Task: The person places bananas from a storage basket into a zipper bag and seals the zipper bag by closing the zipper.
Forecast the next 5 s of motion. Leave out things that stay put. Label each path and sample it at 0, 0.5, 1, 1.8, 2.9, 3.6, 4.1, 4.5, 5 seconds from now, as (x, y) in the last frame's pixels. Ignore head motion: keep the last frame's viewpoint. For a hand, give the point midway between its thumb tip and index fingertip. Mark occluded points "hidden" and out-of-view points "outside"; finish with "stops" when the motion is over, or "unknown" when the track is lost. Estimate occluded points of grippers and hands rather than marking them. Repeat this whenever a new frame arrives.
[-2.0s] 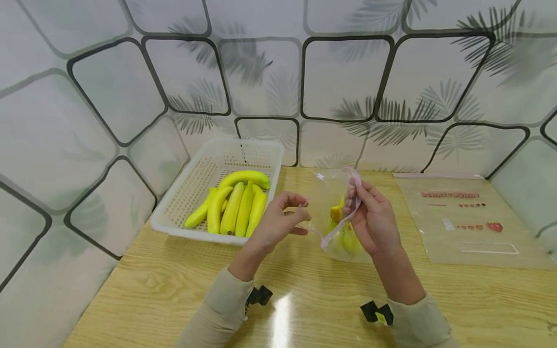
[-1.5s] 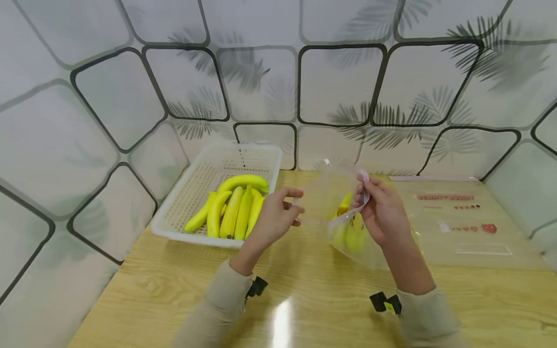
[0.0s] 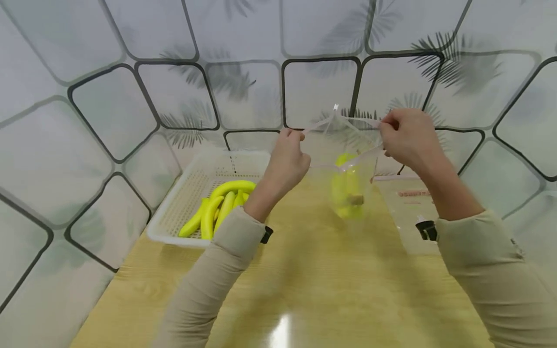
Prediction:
clear zipper bag with pink zipper: (346, 166) (353, 202) (344, 206) (334, 208) (323, 215) (319, 220) stops
left hand: (303, 150) (307, 179) (310, 189) (334, 237) (287, 207) (206, 188) (210, 207) (211, 215) (213, 212)
right hand: (376, 126) (366, 149) (354, 165) (344, 179) (341, 189) (334, 192) stops

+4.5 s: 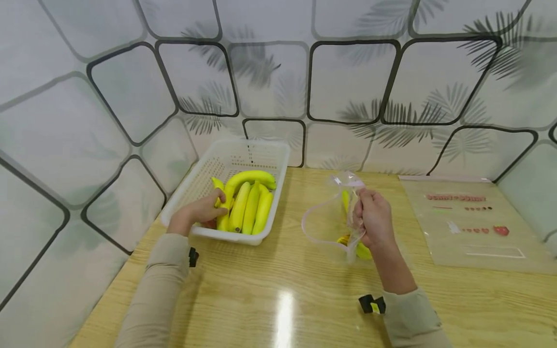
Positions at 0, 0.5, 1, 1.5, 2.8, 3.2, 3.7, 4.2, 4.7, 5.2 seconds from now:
clear zipper bag with pink zipper: (340, 218) (340, 218) (340, 218) (340, 217) (343, 219) (341, 215) (345, 220) (348, 217) (354, 220) (353, 221)
slender yellow banana: (225, 208) (223, 207) (224, 198) (225, 190) (265, 185) (295, 203) (313, 215) (311, 209) stops
left hand: (226, 206) (228, 203) (227, 194) (229, 186) (271, 184) (303, 202) (321, 216) (319, 209) (327, 205) (323, 205)

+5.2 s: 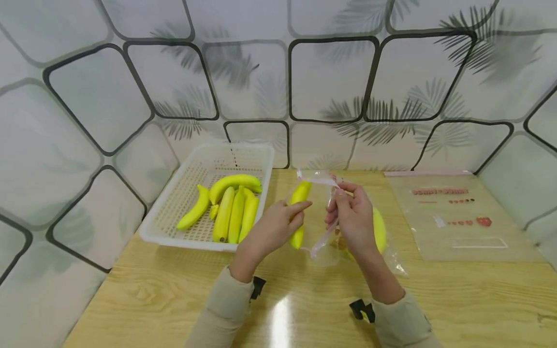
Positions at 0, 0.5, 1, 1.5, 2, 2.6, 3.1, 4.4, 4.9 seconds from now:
clear zipper bag with pink zipper: (339, 222) (340, 223) (340, 222) (338, 222) (338, 222) (336, 219) (335, 220) (365, 195) (360, 182)
slender yellow banana: (298, 211) (298, 206) (299, 203) (301, 203) (306, 207) (321, 234) (324, 237) (353, 215) (356, 205)
left hand: (309, 208) (302, 205) (292, 201) (294, 205) (291, 209) (298, 207) (293, 212) (320, 152) (314, 141)
right hand: (336, 187) (338, 186) (339, 186) (339, 186) (342, 186) (340, 186) (342, 185) (408, 138) (410, 128)

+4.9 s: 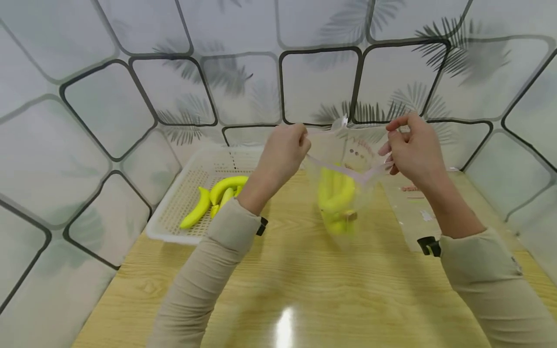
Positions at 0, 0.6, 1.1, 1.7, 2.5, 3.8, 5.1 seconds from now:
clear zipper bag with pink zipper: (344, 180) (351, 196) (342, 204) (336, 207) (329, 216) (331, 208) (332, 210)
slender yellow banana: (340, 200) (356, 207) hidden hidden hidden hidden hidden
left hand: (301, 144) (298, 167) (291, 182) (287, 188) (280, 204) (222, 204) (226, 220)
right hand: (387, 130) (382, 132) (359, 158) (348, 168) (336, 193) (346, 174) (342, 178)

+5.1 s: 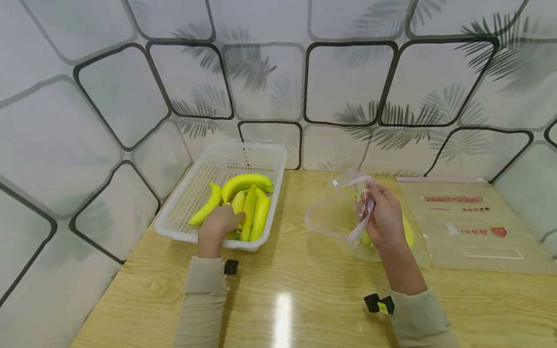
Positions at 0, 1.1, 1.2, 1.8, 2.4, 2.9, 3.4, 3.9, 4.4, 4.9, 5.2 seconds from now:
thick yellow banana with dark tip: (238, 208) (240, 196) (241, 194) (255, 184) (299, 199) (316, 206) (317, 215) (326, 218) (326, 214) stops
left hand: (239, 221) (240, 208) (242, 203) (257, 188) (301, 194) (318, 201) (317, 217) (324, 223) (327, 216) (322, 210) (319, 207)
right hand: (369, 184) (368, 185) (368, 185) (368, 185) (369, 185) (368, 183) (361, 183) (350, 186) (342, 190) (344, 189) (348, 188)

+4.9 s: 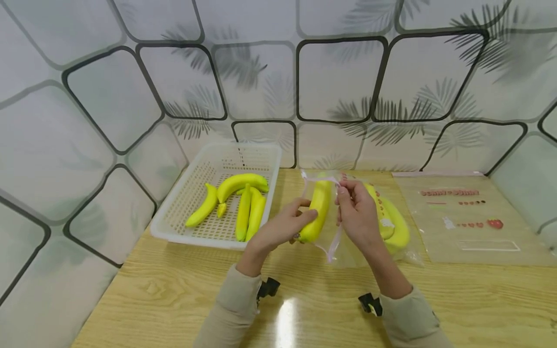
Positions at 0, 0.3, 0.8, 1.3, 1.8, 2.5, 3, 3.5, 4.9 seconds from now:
clear zipper bag with pink zipper: (350, 220) (351, 221) (353, 220) (351, 220) (350, 220) (347, 219) (347, 219) (351, 208) (354, 201)
thick yellow banana with dark tip: (319, 212) (318, 211) (318, 212) (304, 204) (309, 209) (329, 229) (331, 230) (342, 217) (355, 233)
left hand: (316, 208) (312, 206) (315, 212) (301, 218) (301, 218) (309, 211) (308, 209) (314, 189) (331, 154)
right hand: (337, 186) (341, 185) (343, 183) (344, 183) (343, 184) (345, 182) (347, 182) (363, 179) (382, 169)

